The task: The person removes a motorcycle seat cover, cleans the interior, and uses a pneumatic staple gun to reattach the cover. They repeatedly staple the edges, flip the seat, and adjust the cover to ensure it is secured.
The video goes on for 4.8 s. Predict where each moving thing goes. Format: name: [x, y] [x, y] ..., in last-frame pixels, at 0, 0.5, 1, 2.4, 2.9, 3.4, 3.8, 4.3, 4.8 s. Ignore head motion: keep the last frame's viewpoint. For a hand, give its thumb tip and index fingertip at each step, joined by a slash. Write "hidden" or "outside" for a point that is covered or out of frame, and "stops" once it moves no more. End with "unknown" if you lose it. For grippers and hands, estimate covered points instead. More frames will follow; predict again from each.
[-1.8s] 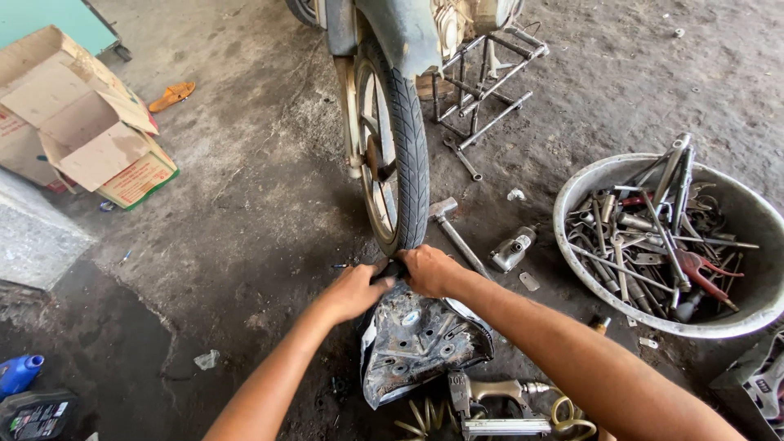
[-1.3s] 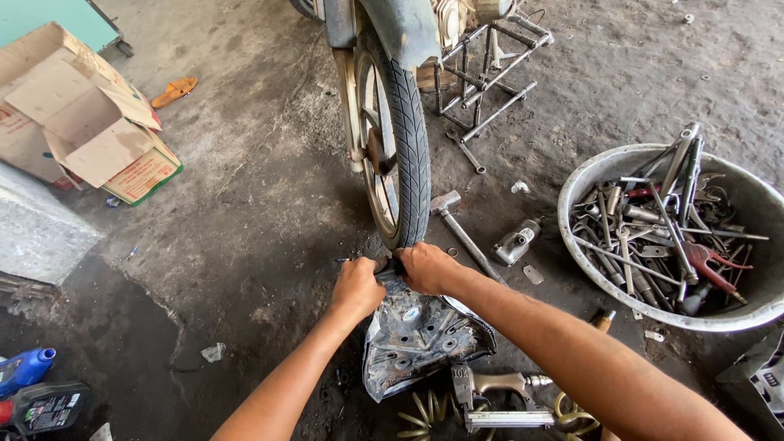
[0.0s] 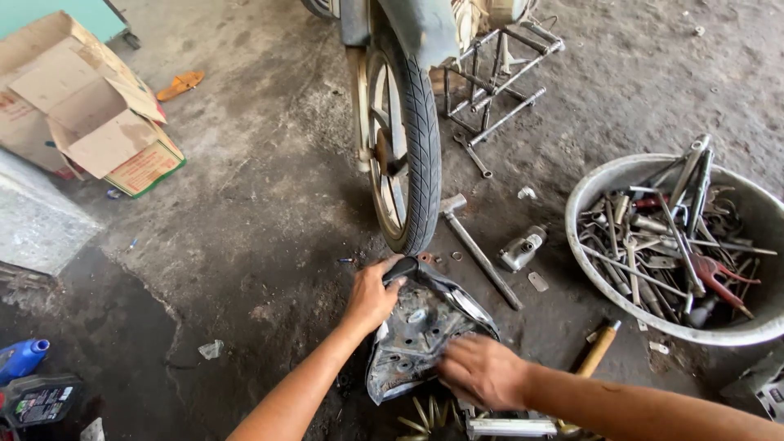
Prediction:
pneumatic staple gun with coiled hose: [496, 414] [491, 395] [462, 424] [421, 318] [417, 320] [423, 322] [427, 334] [421, 328] [416, 326]
left hand: [399, 280]/[401, 256] [396, 280]/[398, 255] [399, 283]/[401, 260] [403, 283]/[398, 257] [396, 288]/[395, 259] [397, 289]/[397, 259] [391, 291]/[395, 260] [387, 297]/[394, 260] [381, 298]/[387, 257]
right hand: [445, 375]/[444, 364] [493, 399]/[486, 379] [486, 428]/[475, 422] [417, 342]/[428, 313] [417, 339]/[417, 323] [419, 345]/[420, 319] [424, 355]/[425, 338] [420, 350]/[421, 340] [417, 349]/[412, 322]

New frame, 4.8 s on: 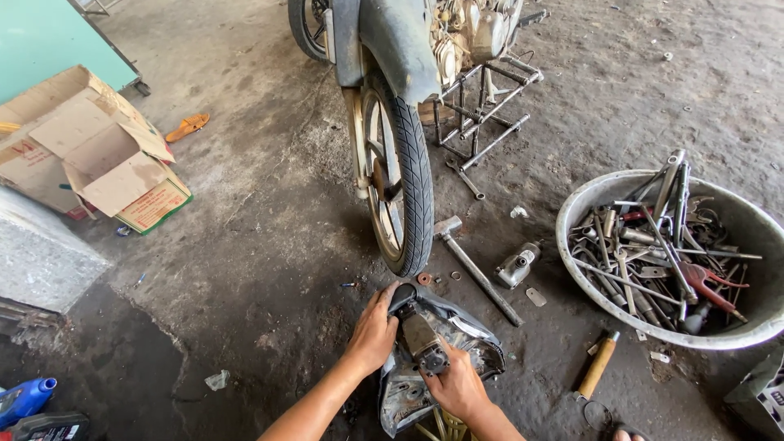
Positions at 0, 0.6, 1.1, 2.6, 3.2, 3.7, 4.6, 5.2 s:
black Daelim motorcycle seat: [435, 359] [435, 362] [434, 362] [433, 361] [431, 360] [424, 353] [388, 367] [396, 344]
pneumatic staple gun with coiled hose: [424, 342] [424, 350] [419, 352] [426, 340] [436, 347] [544, 331] [546, 383] [546, 383]
left hand: [390, 321]/[395, 281] [391, 329]/[389, 279] [387, 329]/[390, 280] [385, 327]/[397, 283] [383, 324]/[392, 279] [387, 317]/[352, 286] [326, 354]/[316, 358] [376, 389]/[383, 394]
right hand: [426, 370]/[420, 343] [428, 376]/[427, 368] [420, 376]/[415, 356] [423, 370]/[421, 359] [425, 374]/[421, 369] [544, 359]/[550, 356] [478, 383]/[468, 367] [448, 314]/[437, 283]

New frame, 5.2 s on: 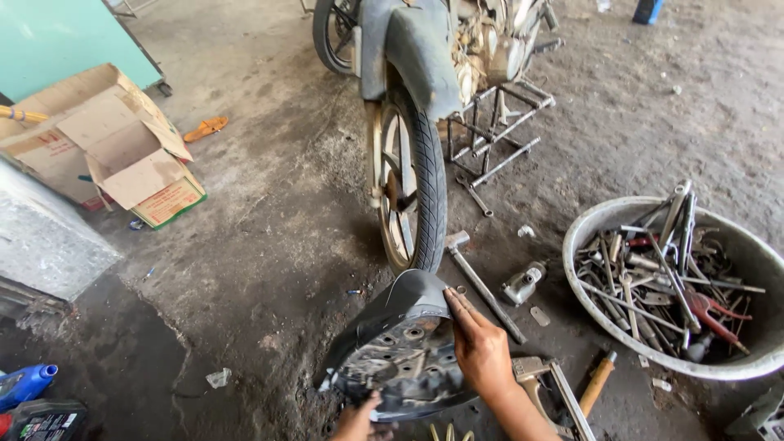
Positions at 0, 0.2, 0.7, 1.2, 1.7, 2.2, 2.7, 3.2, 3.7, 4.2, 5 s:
black Daelim motorcycle seat: [402, 350] [440, 342] [474, 347] [473, 361] [452, 367] [438, 368] [438, 368] [439, 371] [435, 370] [443, 372] [447, 376]
left hand: [377, 395]/[383, 401] [436, 430]/[427, 415] [426, 375]/[410, 350] [422, 363]/[414, 363] [405, 371]/[402, 367] [372, 374]/[369, 365] [381, 364]/[375, 361] [369, 376]/[366, 365] [365, 374]/[360, 367] [381, 383]/[379, 380] [406, 384]/[393, 341]
right hand: [458, 324]/[449, 292] [452, 312]/[435, 284] [490, 323]/[486, 318] [489, 327]/[485, 316] [471, 334]/[471, 318] [405, 352]/[422, 295] [402, 351]/[421, 295] [373, 379]/[409, 297] [378, 367]/[402, 296] [390, 366]/[406, 298] [412, 374]/[401, 318]

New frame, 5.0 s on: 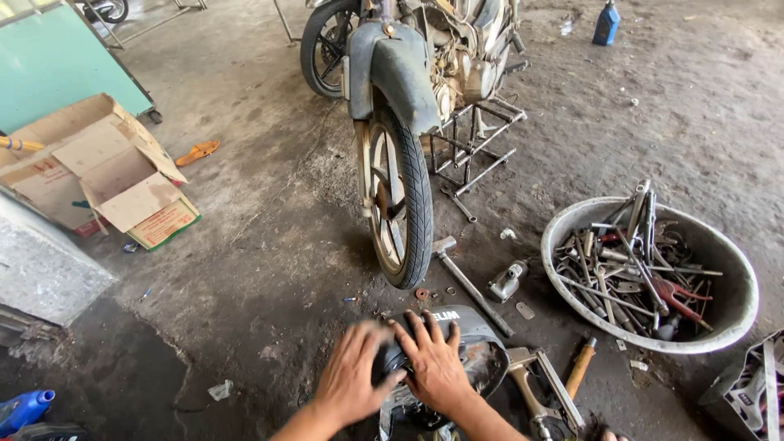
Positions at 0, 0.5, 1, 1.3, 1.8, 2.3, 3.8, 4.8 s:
black Daelim motorcycle seat: [441, 370] [401, 382] [400, 385] [399, 389] [401, 383] [406, 383] [385, 353] [382, 339]
left hand: [403, 378]/[390, 339] [362, 381]/[372, 331] [366, 370]/[372, 321] [365, 390]/[372, 338] [367, 372]/[375, 322] [365, 366]/[382, 327] [360, 379]/[364, 350] [374, 302]/[370, 271]
right hand: [409, 373]/[396, 318] [433, 357]/[411, 312] [410, 358]/[397, 325] [423, 377]/[417, 306] [428, 359]/[401, 316] [405, 361]/[401, 308] [407, 380]/[398, 343] [421, 364]/[410, 351]

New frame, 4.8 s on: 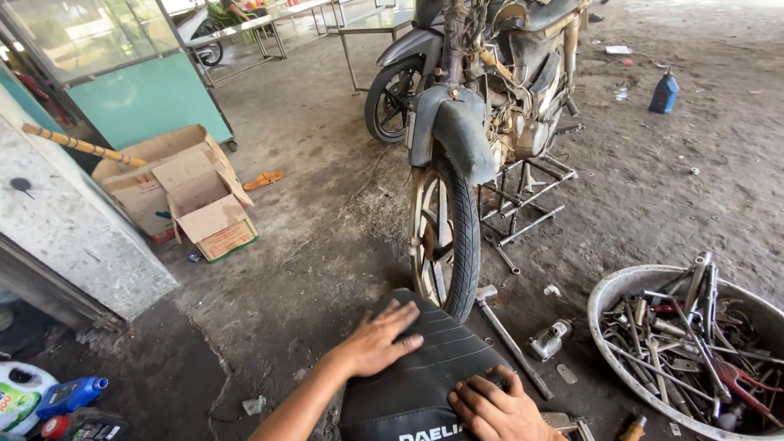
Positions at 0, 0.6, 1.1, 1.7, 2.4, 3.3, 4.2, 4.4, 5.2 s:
black Daelim motorcycle seat: [423, 377] [431, 416] [446, 397] [445, 396] [450, 395] [463, 385] stops
pneumatic staple gun with coiled hose: [568, 426] [568, 426] [568, 426] [568, 426] [568, 426] outside [588, 375] [536, 389] [528, 379]
left hand: [419, 339]/[415, 310] [428, 431]/[421, 368] [426, 396]/[428, 350] [427, 391]/[426, 347] [454, 392]/[433, 339] [449, 373]/[442, 342] [449, 363]/[432, 329] [450, 362]/[437, 337] [450, 367]/[440, 342]
right hand: [460, 409]/[450, 393] [472, 411]/[459, 371] [465, 390]/[451, 340] [458, 376]/[453, 350] [461, 379]/[456, 353] [552, 427]/[571, 427] [546, 416]/[542, 407] [504, 427]/[499, 426] [496, 413]/[495, 420]

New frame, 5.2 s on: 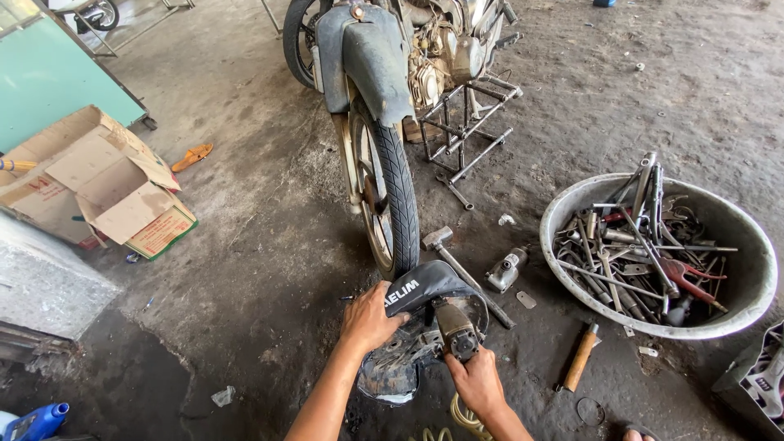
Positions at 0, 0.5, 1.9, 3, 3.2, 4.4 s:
pneumatic staple gun with coiled hose: [456, 330] [453, 331] [440, 346] [429, 361] [420, 364] [406, 359]
left hand: [401, 319]/[388, 296] [401, 319]/[388, 298] [397, 318]/[378, 292] [378, 337]/[382, 284] [379, 339]/[386, 284] [369, 349]/[360, 299]
right hand: [450, 354]/[450, 360] [449, 356]/[449, 356] [439, 368]/[433, 353] [435, 382]/[426, 361] [427, 389]/[421, 368] [417, 388]/[409, 361]

